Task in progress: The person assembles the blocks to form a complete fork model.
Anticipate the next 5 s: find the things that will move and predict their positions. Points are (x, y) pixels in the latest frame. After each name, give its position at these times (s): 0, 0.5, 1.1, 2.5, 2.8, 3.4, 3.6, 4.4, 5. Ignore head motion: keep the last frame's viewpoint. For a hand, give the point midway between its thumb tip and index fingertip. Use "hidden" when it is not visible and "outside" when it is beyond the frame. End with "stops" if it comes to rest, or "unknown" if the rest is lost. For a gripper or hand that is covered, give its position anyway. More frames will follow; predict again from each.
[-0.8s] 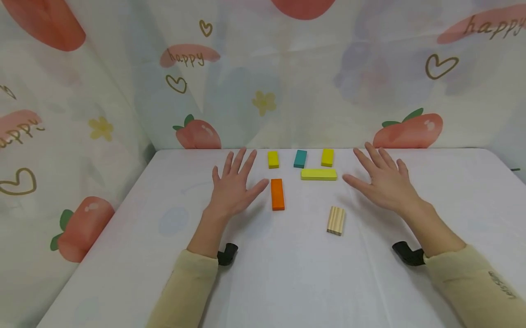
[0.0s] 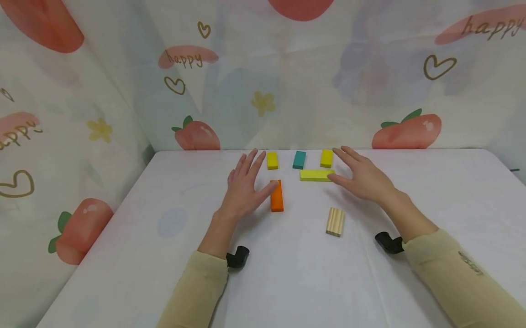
long orange block: (277, 196) (277, 196) (277, 196) (283, 196) (287, 195) (300, 197) stops
long yellow block: (317, 175) (317, 175) (317, 175) (317, 174) (312, 172) (304, 171) (303, 173) stops
left hand: (280, 167) (286, 180) (290, 195) (296, 201) (299, 201) (313, 202) stops
right hand: (340, 163) (335, 172) (333, 175) (334, 175) (331, 173) (323, 173) (320, 175) stops

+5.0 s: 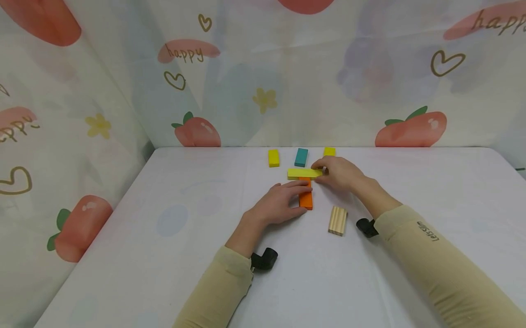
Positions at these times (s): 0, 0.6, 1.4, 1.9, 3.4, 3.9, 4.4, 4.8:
left hand: (318, 199) (318, 199) (318, 198) (317, 194) (318, 186) stops
right hand: (323, 175) (323, 175) (323, 175) (331, 170) (343, 219) stops

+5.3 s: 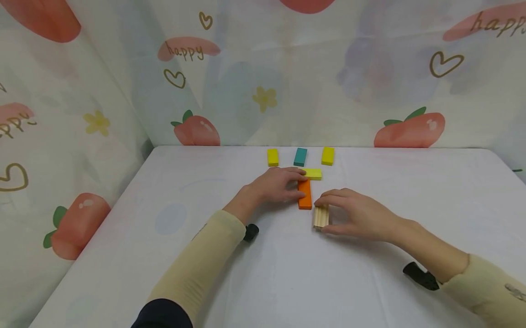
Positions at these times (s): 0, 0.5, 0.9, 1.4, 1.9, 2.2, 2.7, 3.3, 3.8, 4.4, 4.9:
striped natural wood block: (321, 215) (306, 222) (307, 225) (307, 225) (306, 225) (307, 223) stops
right hand: (328, 219) (313, 223) (314, 228) (319, 229) (318, 229) (318, 227) (318, 225) (317, 224) (317, 224) (318, 224) (322, 208)

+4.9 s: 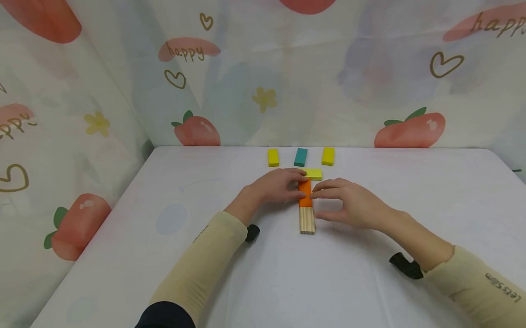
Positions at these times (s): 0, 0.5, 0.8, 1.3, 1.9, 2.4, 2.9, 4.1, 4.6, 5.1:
right hand: (323, 208) (328, 177) (327, 164) (331, 155) (334, 151) (336, 154) (336, 157) (334, 156) (330, 158) (330, 162)

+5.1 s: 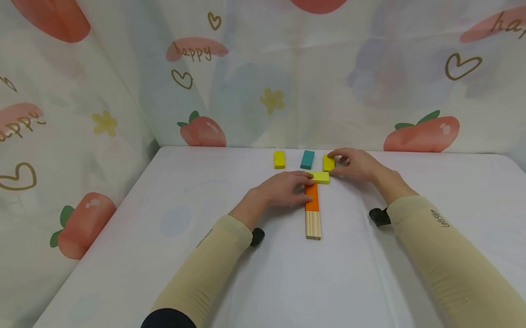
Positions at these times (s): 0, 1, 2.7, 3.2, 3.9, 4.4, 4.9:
right hand: (337, 165) (338, 160) (336, 163) (338, 160) (327, 152) (318, 157) (315, 160)

